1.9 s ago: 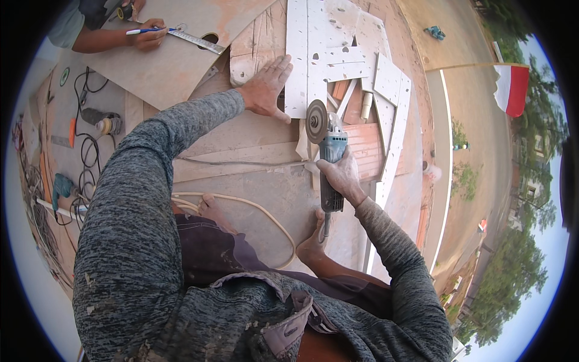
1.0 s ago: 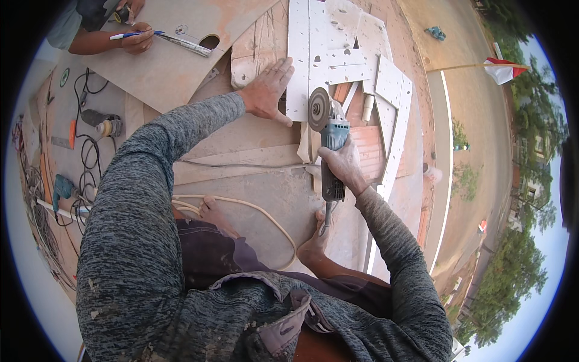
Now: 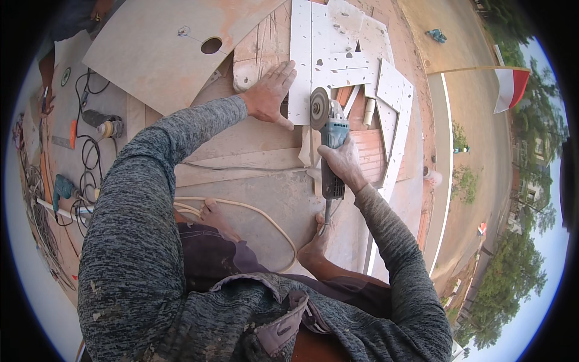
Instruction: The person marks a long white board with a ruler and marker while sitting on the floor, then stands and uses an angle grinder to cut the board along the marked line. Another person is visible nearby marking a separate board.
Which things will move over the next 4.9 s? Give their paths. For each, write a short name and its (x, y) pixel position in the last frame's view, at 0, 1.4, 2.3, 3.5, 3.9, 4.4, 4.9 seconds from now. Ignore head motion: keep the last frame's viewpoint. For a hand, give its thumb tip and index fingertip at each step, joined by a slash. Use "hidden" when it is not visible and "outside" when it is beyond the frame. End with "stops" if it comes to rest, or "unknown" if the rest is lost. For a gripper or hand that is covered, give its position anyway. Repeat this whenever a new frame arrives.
teal angle grinder: (333, 140) (335, 120) (337, 110) (336, 100) (335, 101) (336, 93) (334, 92)
right hand: (322, 149)/(335, 135) (323, 126)/(340, 118) (324, 117)/(339, 110) (324, 107)/(340, 101) (327, 108)/(336, 102) (324, 101)/(342, 96) (327, 99)/(335, 97)

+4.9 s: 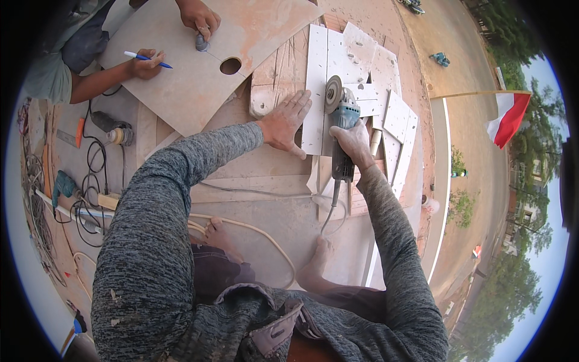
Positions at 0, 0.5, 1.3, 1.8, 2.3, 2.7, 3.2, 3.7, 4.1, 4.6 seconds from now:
teal angle grinder: (344, 122) (346, 115) (345, 108) (350, 112) (344, 118) (339, 119) (340, 111) (341, 107) (338, 102) (338, 97)
left hand: (303, 156)/(308, 100) (304, 156)/(310, 100) (304, 156)/(308, 100) (303, 159)/(306, 101) (306, 93)/(299, 64) stops
right hand: (337, 129)/(344, 127) (337, 122)/(352, 119) (337, 116)/(350, 113) (343, 119)/(350, 117) (336, 124)/(344, 117) (332, 128)/(342, 123) (334, 119)/(343, 117) (334, 113)/(340, 110) (332, 110)/(341, 109) (332, 105)/(343, 105)

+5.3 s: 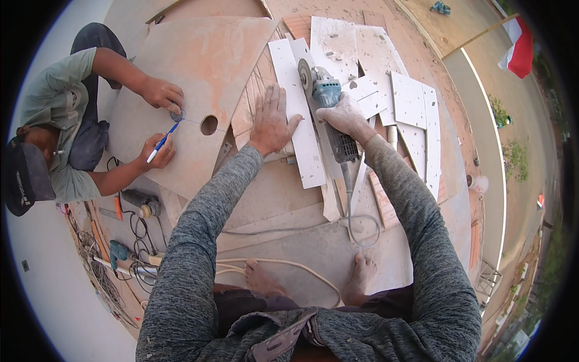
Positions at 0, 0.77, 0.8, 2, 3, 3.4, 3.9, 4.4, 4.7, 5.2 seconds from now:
teal angle grinder: (328, 101) (336, 104) (332, 100) (325, 87) (334, 86) (345, 86) (364, 86) (352, 89) (345, 98) (337, 102)
long white board strip: (296, 110) (296, 110) (296, 110) (296, 110) (296, 110) (298, 113) (300, 116) (294, 115) (305, 134) (304, 133)
left hand: (299, 117)/(280, 89) (294, 115)/(275, 89) (293, 114)/(274, 88) (296, 117)/(279, 90) (299, 115)/(276, 87) (307, 118)/(281, 91) (317, 123)/(301, 96) (301, 120)/(279, 101) (309, 139)/(288, 118) (311, 136)/(285, 105)
right hand: (322, 115)/(336, 104) (326, 113)/(333, 108) (324, 113)/(333, 108) (318, 100)/(329, 92) (326, 95)/(334, 97) (335, 98)/(340, 92) (352, 91)/(352, 92) (343, 98)/(343, 98) (336, 104)/(336, 104) (329, 111)/(330, 109)

